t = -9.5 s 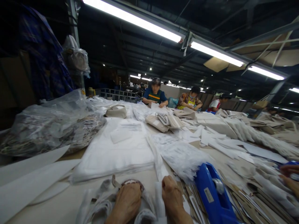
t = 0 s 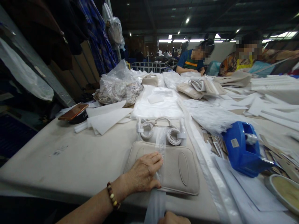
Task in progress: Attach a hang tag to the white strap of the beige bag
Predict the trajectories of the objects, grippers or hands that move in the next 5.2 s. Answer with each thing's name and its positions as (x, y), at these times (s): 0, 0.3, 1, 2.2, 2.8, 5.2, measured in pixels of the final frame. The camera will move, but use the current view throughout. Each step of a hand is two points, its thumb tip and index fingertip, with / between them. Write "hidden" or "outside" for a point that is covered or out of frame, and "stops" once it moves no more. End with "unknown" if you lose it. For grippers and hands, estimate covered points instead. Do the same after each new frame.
beige bag with coiled straps: (162, 163) (162, 163) (159, 161) (159, 159) (159, 155) (160, 159)
translucent white wrapping strip: (156, 202) (154, 194) (159, 164) (159, 159) (159, 158) (161, 162)
left hand: (159, 188)/(164, 161) (159, 185)/(163, 162) (159, 175)/(164, 166) (154, 163)/(158, 168) (152, 160)/(156, 169) (160, 162)/(164, 154)

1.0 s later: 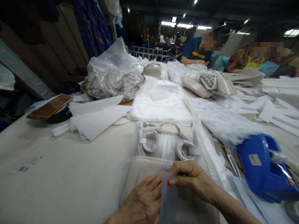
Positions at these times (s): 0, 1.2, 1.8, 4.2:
translucent white wrapping strip: (169, 196) (168, 185) (168, 184) (170, 191)
left hand: (167, 207)/(173, 194) (162, 192)/(165, 195) (161, 193)/(163, 201) (170, 191)/(174, 178)
right hand: (167, 182)/(172, 187) (173, 166)/(166, 169) (168, 161)/(166, 167) unknown

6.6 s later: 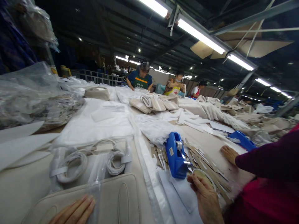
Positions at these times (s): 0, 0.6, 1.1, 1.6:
beige bag with coiled straps: hidden (76, 214) (88, 217) (83, 218)
translucent white wrapping strip: hidden (87, 213) (90, 221) (89, 215)
piece of clear tape: (190, 171) (181, 183) (93, 187) (95, 186)
right hand: (193, 177)/(191, 178) (183, 190)/(183, 194) (98, 190)/(99, 197) (95, 182)/(100, 171)

